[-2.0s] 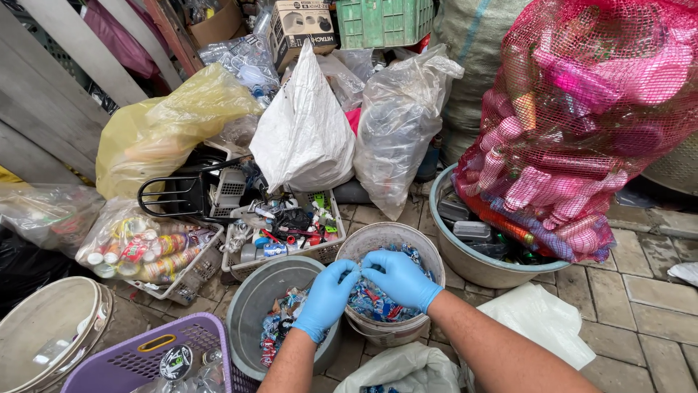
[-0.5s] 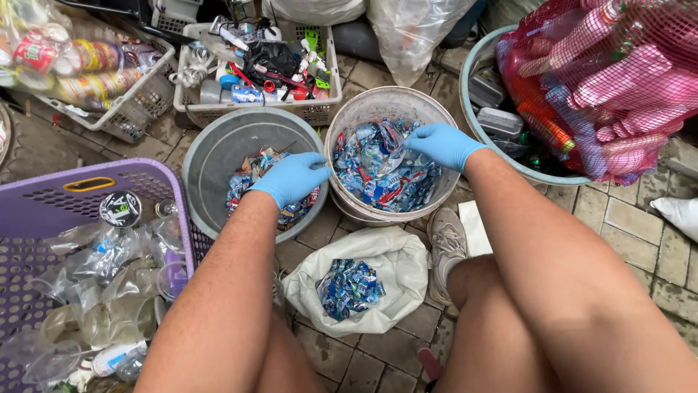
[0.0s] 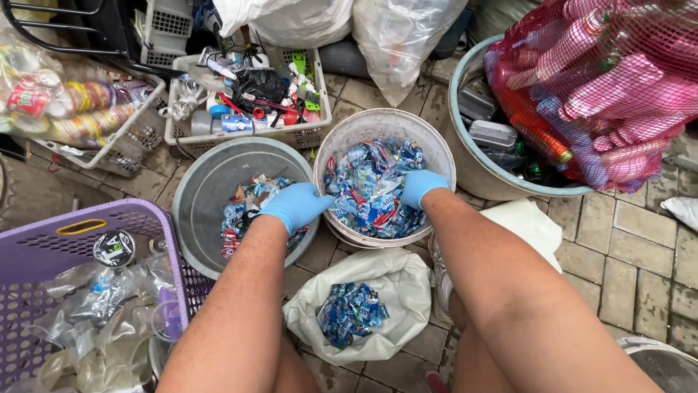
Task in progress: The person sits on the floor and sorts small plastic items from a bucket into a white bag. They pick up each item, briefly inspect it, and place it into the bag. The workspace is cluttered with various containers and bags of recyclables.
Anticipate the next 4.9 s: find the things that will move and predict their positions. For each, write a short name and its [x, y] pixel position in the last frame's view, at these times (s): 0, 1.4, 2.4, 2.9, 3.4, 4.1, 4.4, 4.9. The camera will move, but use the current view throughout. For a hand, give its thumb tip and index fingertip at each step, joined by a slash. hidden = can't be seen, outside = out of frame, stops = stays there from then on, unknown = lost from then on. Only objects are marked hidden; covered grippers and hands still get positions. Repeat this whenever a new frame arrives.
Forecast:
blue Aqua bottle label: hidden [377, 191] [367, 171] [376, 166] [370, 177] [376, 182] [377, 175] [374, 168]
left hand: [333, 199]/[318, 210] [380, 214]/[356, 162] [314, 159]/[321, 141] [346, 177]/[341, 147] [341, 167]/[338, 191] [357, 176]/[370, 182] [363, 179]/[375, 161] [364, 178]/[372, 154]
right hand: [401, 196]/[405, 192] [401, 200]/[397, 203] [416, 178]/[422, 190] [418, 185]/[409, 190] [424, 173]/[405, 159] [397, 177]/[400, 195] [389, 172]/[400, 187] [383, 170]/[386, 177]

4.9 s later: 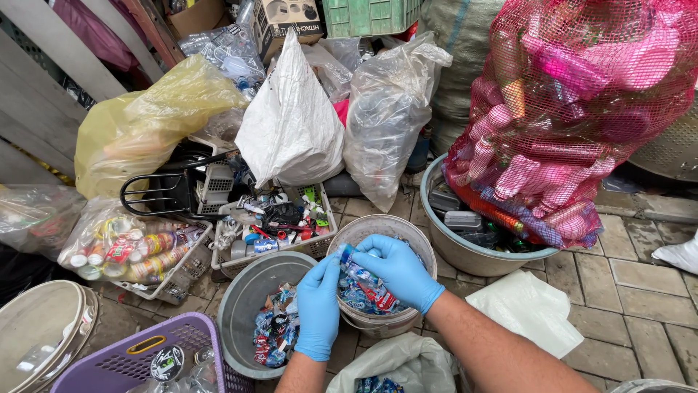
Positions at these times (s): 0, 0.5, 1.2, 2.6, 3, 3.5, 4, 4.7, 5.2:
left hand: [339, 260]/[344, 246] [343, 265]/[347, 249] [345, 265]/[349, 251] [322, 257]/[326, 249] [342, 261]/[342, 260] [349, 263]/[354, 256] [349, 263]/[348, 250] [350, 263]/[356, 253] [342, 264]/[348, 255]
right hand: [353, 255]/[356, 259] [355, 253]/[356, 257] [353, 253]/[356, 259] [358, 259]/[360, 250] [371, 250]/[370, 233] [361, 267]/[349, 248] [364, 267]/[345, 244] [362, 256]/[359, 253] [366, 256]/[362, 251]

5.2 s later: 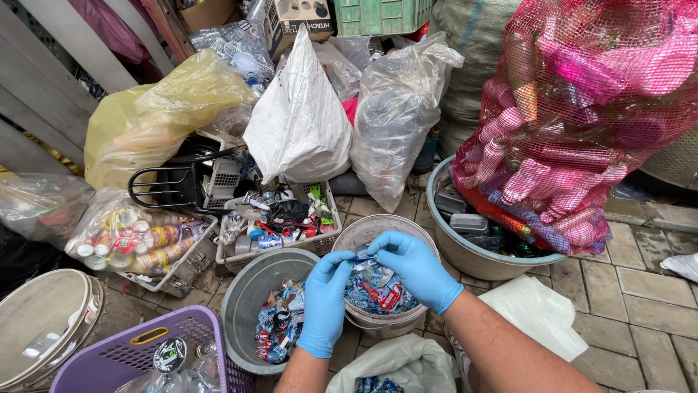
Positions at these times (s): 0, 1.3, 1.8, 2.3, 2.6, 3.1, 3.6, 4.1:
blue Aqua bottle label: [361, 257] [362, 263] [359, 259] [356, 261] [352, 274] [354, 372] outside hidden
left hand: [348, 263]/[355, 254] [360, 269]/[363, 269] [353, 265]/[357, 266] [346, 262]/[349, 261] [343, 267]/[346, 266] [333, 308]/[327, 304] [329, 329]/[321, 328] [329, 322]/[322, 320]
right hand: [372, 255]/[368, 251] [366, 268]/[373, 260] [365, 259]/[364, 259] [365, 259]/[360, 258] [365, 270]/[364, 272] [359, 362]/[366, 363] outside [355, 353]/[355, 361]

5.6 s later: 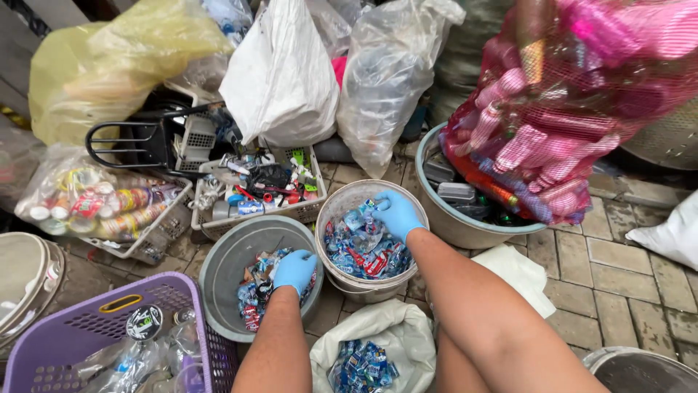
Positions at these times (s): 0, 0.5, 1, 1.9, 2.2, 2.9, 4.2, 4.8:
left hand: [320, 259]/[315, 259] [361, 233]/[354, 231] [333, 230]/[333, 236] [378, 225]/[377, 225] [370, 232]/[374, 226] [365, 233]/[371, 225] [373, 230]/[374, 225] [363, 227]/[360, 220]
right hand: [373, 217]/[376, 204] [377, 231]/[380, 217] [391, 220]/[395, 211] [391, 223]/[387, 208] [383, 230]/[384, 216] [379, 224]/[375, 224] stops

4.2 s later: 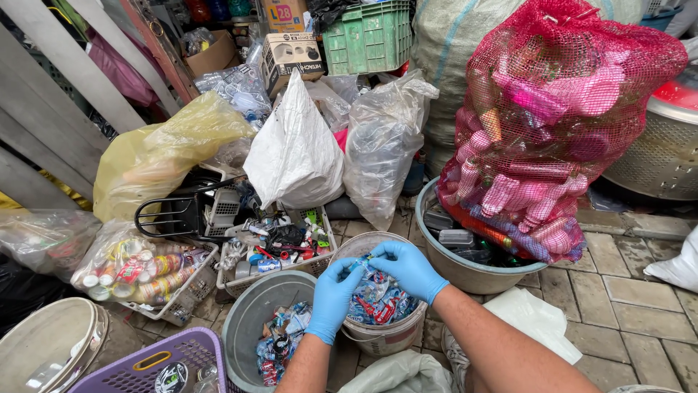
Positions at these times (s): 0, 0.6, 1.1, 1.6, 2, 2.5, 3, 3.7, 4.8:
left hand: [363, 267]/[365, 264] [356, 266]/[354, 261] [350, 268]/[355, 263] [349, 266]/[354, 260] [359, 268]/[356, 262] [353, 268]/[356, 263] [349, 273]/[360, 265] [352, 270]/[356, 269] [344, 272]/[349, 272]
right hand: [370, 263]/[367, 262] [366, 262]/[364, 259] [367, 261]/[362, 257] [361, 263]/[362, 255] [362, 265]/[356, 248] [363, 265]/[356, 262] stops

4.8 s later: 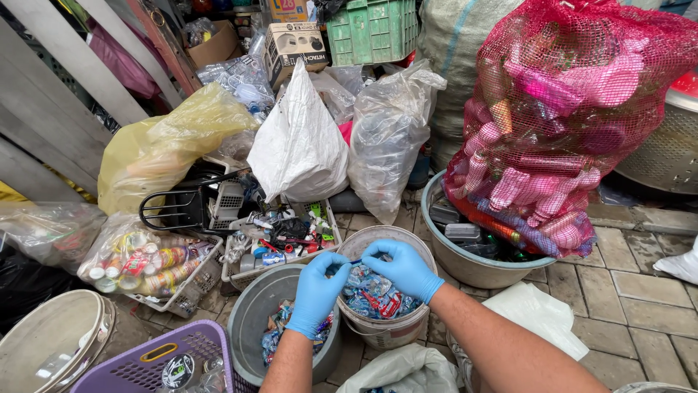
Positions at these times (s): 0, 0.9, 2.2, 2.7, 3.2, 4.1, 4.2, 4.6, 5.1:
blue, white and green plastic label: hidden hidden [355, 271] [357, 261] [378, 237] [351, 240] [346, 240] [336, 246] [334, 249]
right hand: [363, 259]/[361, 260] [374, 387]/outside [353, 287]/[352, 272] [360, 272]/[365, 267] [379, 244]/[379, 240] [371, 258]/[370, 260] [363, 257]/[364, 262] [366, 251]/[360, 249] [385, 238]/[378, 238]

